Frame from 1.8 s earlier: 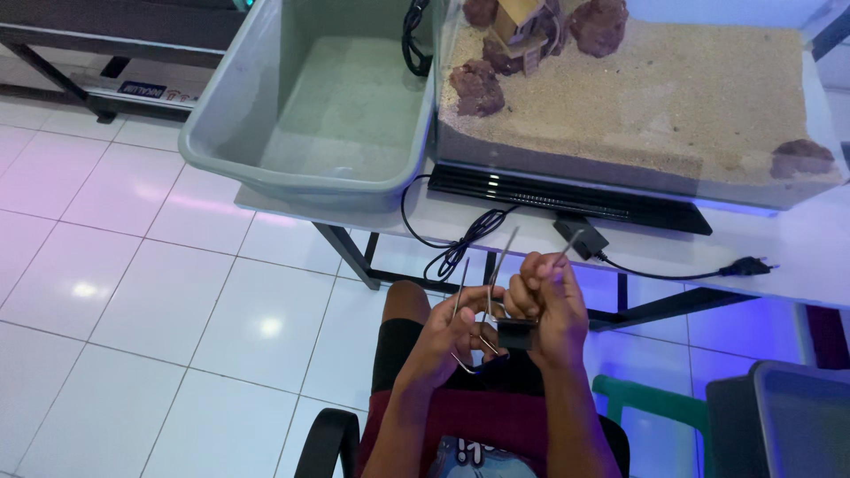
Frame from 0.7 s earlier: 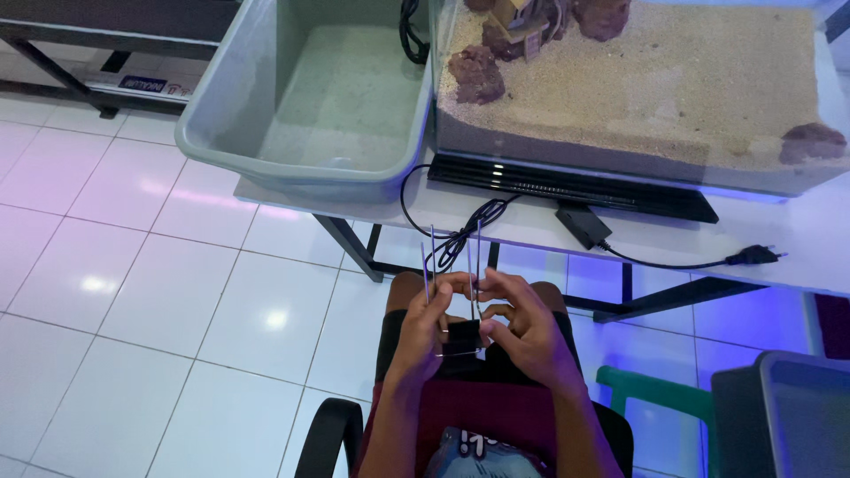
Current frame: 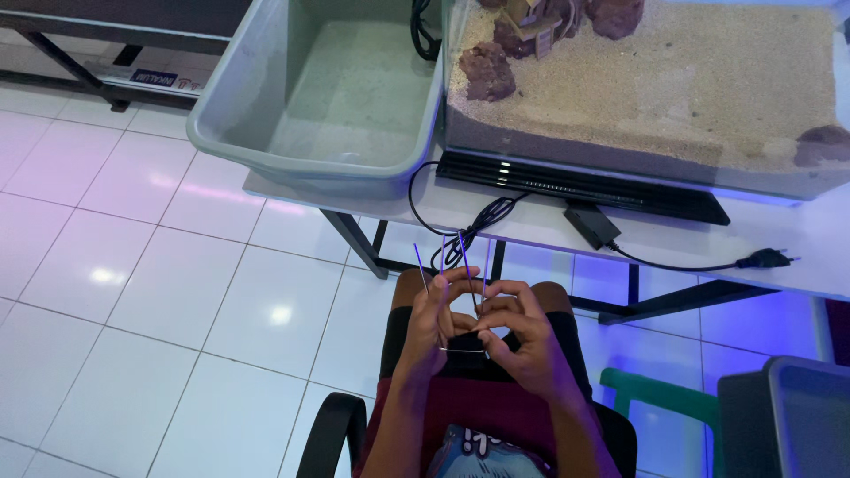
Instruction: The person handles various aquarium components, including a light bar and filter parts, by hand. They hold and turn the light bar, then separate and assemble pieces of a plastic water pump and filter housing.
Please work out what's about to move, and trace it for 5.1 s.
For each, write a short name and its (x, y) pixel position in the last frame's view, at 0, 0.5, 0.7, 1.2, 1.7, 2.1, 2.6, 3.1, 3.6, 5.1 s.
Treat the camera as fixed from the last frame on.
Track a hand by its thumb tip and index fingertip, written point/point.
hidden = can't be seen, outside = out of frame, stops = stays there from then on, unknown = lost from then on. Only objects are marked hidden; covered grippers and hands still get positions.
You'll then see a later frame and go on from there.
metal wire bracket with black clip: (460, 324) (456, 317) (451, 317) (442, 312) (441, 319) (460, 345) (465, 361) (459, 318) (427, 299) (456, 305)
metal wire bracket with black clip: (464, 324) (459, 328) (455, 325) (448, 320) (446, 327) (472, 342) (507, 305) (538, 323) (526, 387) (470, 317)
left hand: (440, 284)/(477, 277) (449, 291)/(470, 280) (443, 289)/(454, 269) (428, 284)/(442, 266) (437, 299)/(442, 261) (468, 343)/(470, 270) (474, 336)/(485, 279) (427, 280)/(470, 267) (410, 272)/(441, 250) (431, 274)/(452, 255)
right hand: (480, 341)/(475, 338) (483, 347)/(466, 336) (468, 359)/(461, 331) (466, 354)/(463, 338) (491, 334)/(480, 313) (480, 301)/(481, 296) (566, 280)/(553, 278) (597, 293)/(579, 291) (522, 327)/(512, 337) (516, 330)/(507, 282)

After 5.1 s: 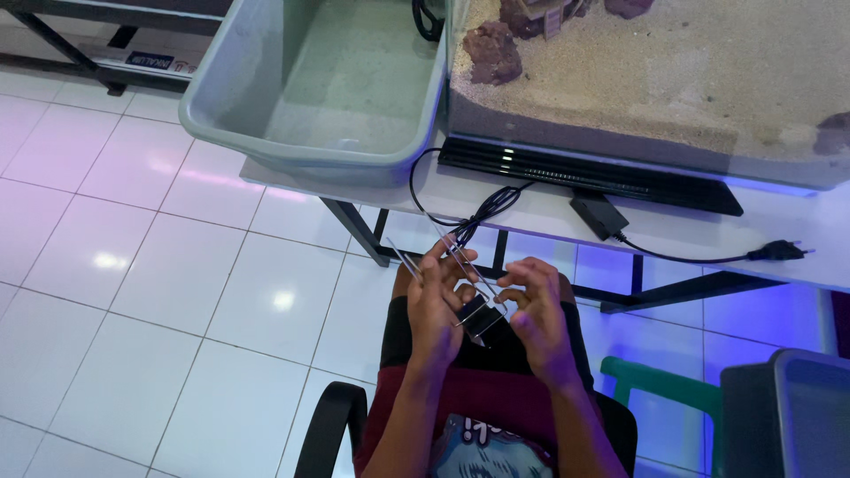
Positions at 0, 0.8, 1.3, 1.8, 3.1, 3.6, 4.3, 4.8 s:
metal wire bracket with black clip: (457, 295) (452, 289) (456, 292) (466, 313) (463, 292) (467, 308) (456, 291) (458, 292)
left hand: (431, 263)/(453, 243) (448, 271)/(448, 242) (445, 266)/(455, 244) (472, 275)/(475, 247) (455, 265)/(469, 247) (457, 272)/(473, 250) (460, 269)/(445, 242) (472, 279)/(446, 236)
right hand: (517, 322)/(509, 272) (471, 341)/(500, 302) (507, 341)/(489, 309) (494, 332)/(484, 321) (500, 350)/(488, 321) (498, 326)/(504, 303) (484, 314)/(486, 294) (490, 309)/(489, 296)

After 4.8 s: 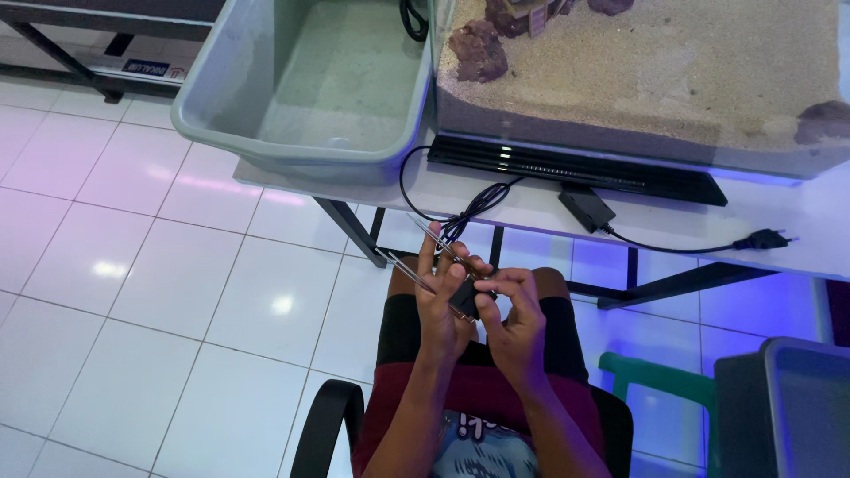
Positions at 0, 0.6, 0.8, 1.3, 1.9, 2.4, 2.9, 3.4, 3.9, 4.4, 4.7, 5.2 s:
metal wire bracket with black clip: (449, 287) (444, 282) (445, 282) (453, 280) (491, 282) (623, 304) (769, 399) outside outside outside outside outside
metal wire bracket with black clip: (456, 291) (450, 286) (450, 286) (460, 284) (498, 286) (634, 312) (782, 411) outside outside outside outside outside
left hand: (462, 273)/(437, 232) (451, 274)/(421, 233) (441, 270)/(422, 233) (418, 263)/(432, 230) (439, 238)/(458, 227) (557, 296)/(571, 227) (688, 359)/(729, 301) outside outside outside outside outside
right hand: (481, 302)/(480, 290) (468, 306)/(457, 290) (470, 305)/(460, 289) (455, 312)/(475, 288) (481, 318)/(511, 287) (601, 339)/(639, 304) (712, 428)/(775, 406) outside outside outside outside outside

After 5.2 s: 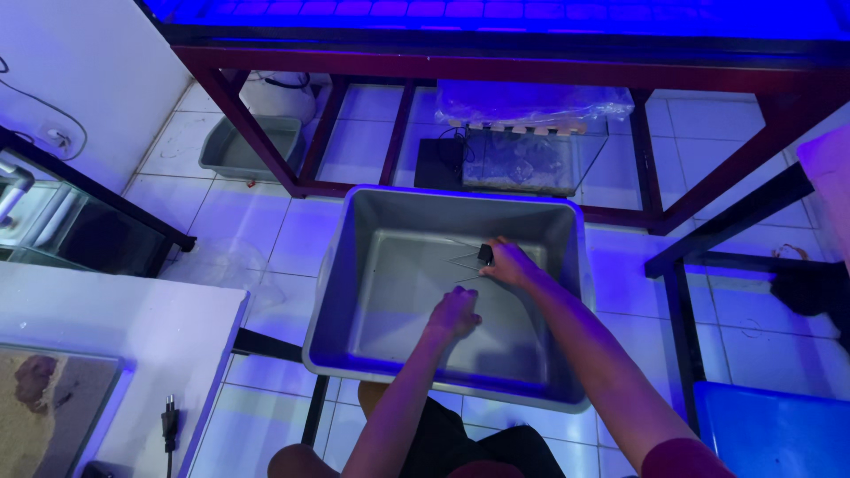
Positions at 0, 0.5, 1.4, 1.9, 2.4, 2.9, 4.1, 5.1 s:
black LED light bar with power cord: (97, 470) (97, 470) (97, 470) (97, 470) (97, 470) (97, 470) (148, 448) (132, 456)
left hand: (484, 328)/(478, 305) (484, 332)/(480, 309) (480, 326)/(476, 305) (459, 314)/(453, 287) (371, 353)/(363, 326) outside outside outside
right hand: (477, 281)/(484, 255) (475, 275)/(480, 245) (473, 280)/(479, 246) (455, 314)/(447, 280) (374, 378)/(357, 327) outside outside outside

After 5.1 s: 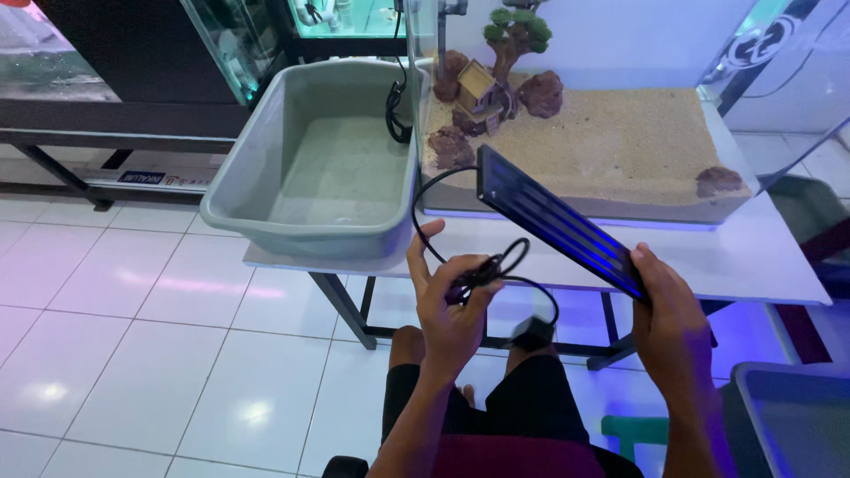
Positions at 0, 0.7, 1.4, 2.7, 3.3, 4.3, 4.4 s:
black LED light bar with power cord: (584, 239) (569, 275) (546, 313) (534, 304) (516, 307) (498, 298) (491, 299)
left hand: (503, 288)/(487, 273) (502, 344)/(515, 325) (463, 356)/(434, 315) (458, 308)/(430, 301) (457, 313)/(417, 326) (517, 324)/(461, 268) (517, 323)/(455, 254)
right hand: (644, 298)/(640, 261) (562, 371)/(560, 356) (539, 421)/(532, 387) (527, 420)/(521, 389) (518, 425)/(510, 396) (503, 438)/(500, 403) (498, 438)/(508, 377)

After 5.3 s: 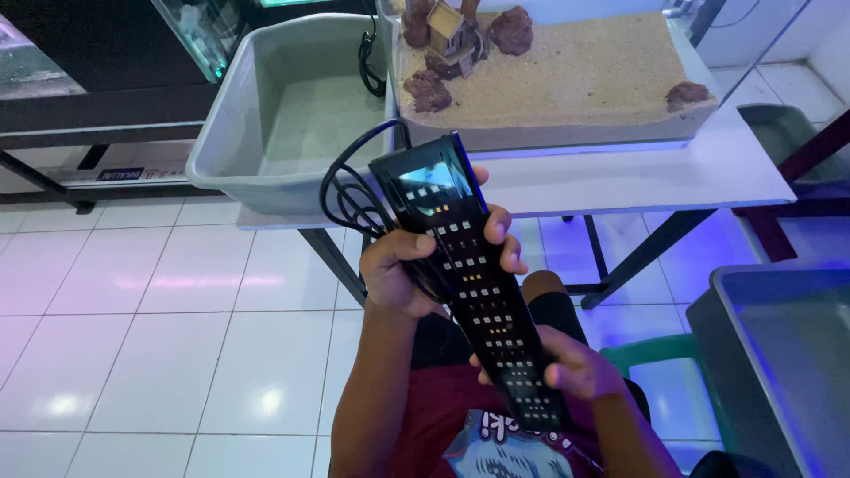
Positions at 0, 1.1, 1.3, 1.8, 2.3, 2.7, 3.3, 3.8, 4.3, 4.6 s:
black LED light bar with power cord: (478, 285) (445, 316) (462, 344) (484, 354) (485, 355) (487, 354) (483, 354) (496, 352) (541, 354) (579, 358)
left hand: (430, 251)/(484, 185) (416, 264)/(481, 232) (453, 262)/(513, 261) (476, 278)/(493, 271) (489, 278)/(501, 261) (490, 272)/(505, 247) (483, 276)/(500, 262) (503, 279)/(518, 267) (558, 259)/(569, 268) (589, 228)/(581, 203)
right hand: (553, 379)/(487, 374) (583, 262)/(571, 256) (610, 263)/(591, 257) (584, 232)/(566, 228) (539, 243)/(529, 235) (540, 250)/(527, 224) (518, 258)/(520, 245) (549, 250)/(525, 239) (515, 405)/(585, 360) (547, 409)/(600, 356)

